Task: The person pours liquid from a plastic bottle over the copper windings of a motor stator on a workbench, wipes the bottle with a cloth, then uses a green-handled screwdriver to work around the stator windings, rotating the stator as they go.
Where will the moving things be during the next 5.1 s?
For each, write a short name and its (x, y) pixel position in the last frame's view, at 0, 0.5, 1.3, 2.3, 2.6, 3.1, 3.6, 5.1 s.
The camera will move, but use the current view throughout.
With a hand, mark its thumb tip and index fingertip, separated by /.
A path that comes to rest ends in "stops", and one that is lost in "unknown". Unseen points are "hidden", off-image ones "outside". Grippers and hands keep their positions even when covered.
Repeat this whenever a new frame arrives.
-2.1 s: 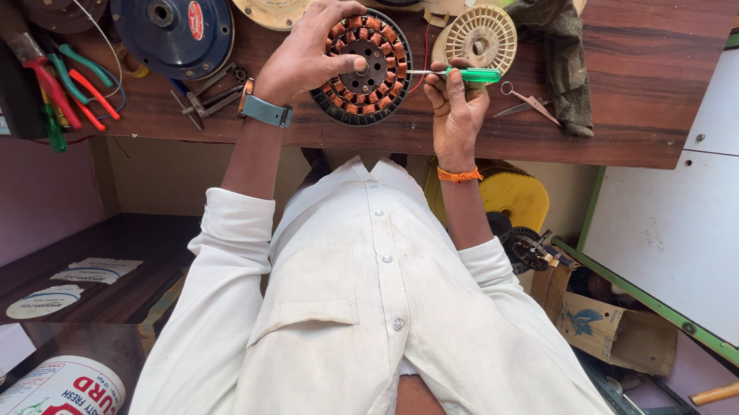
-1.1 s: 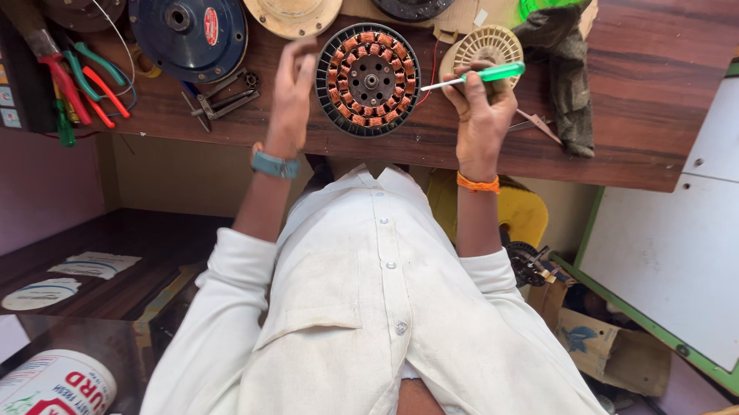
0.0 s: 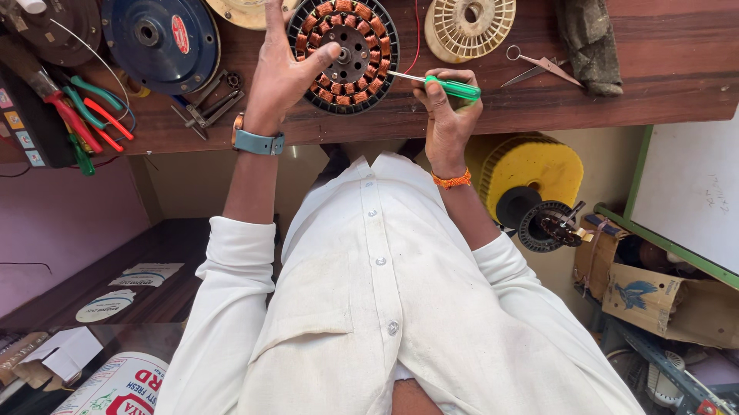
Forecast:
green-handled screwdriver: (436, 83) (448, 49) (452, 40) (450, 55) (476, 44) (442, 69) (444, 63) (449, 28)
left hand: (339, 51)/outside (353, 54)/outside (355, 55)/outside (310, 35)/(293, 3) (304, 25)/(316, 9) (340, 60)/outside (356, 63)/outside (358, 68)/outside
right hand: (431, 82)/(439, 76) (438, 52)/(445, 40) (442, 37)/(448, 27) (442, 55)/(446, 45) (482, 41)/(479, 33) (443, 63)/(441, 57) (440, 59)/(437, 51) (438, 19)/(439, 13)

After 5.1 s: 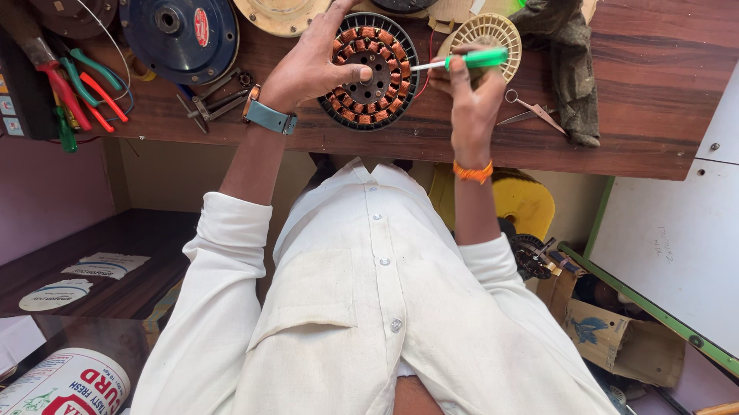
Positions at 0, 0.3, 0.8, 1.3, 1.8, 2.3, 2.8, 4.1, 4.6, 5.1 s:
green-handled screwdriver: (461, 62) (457, 31) (466, 79) (468, 82) (454, 94) (454, 87) (455, 66) (452, 67) (447, 55) (468, 60)
left hand: (371, 84)/outside (373, 83)/outside (331, 40)/(328, 8) (325, 39)/(342, 21) (357, 53)/outside (371, 75)/outside (374, 76)/outside (362, 79)/(373, 19) (363, 89)/(380, 30) (362, 90)/(337, 22)
right hand: (453, 53)/(453, 48) (443, 32)/(446, 25) (460, 76)/(457, 67) (478, 78)/(470, 70) (460, 91)/(454, 83) (454, 84)/(451, 73) (454, 60)/(448, 53) (446, 64)/(443, 58) (435, 57)/(436, 47) (474, 57)/(469, 49)

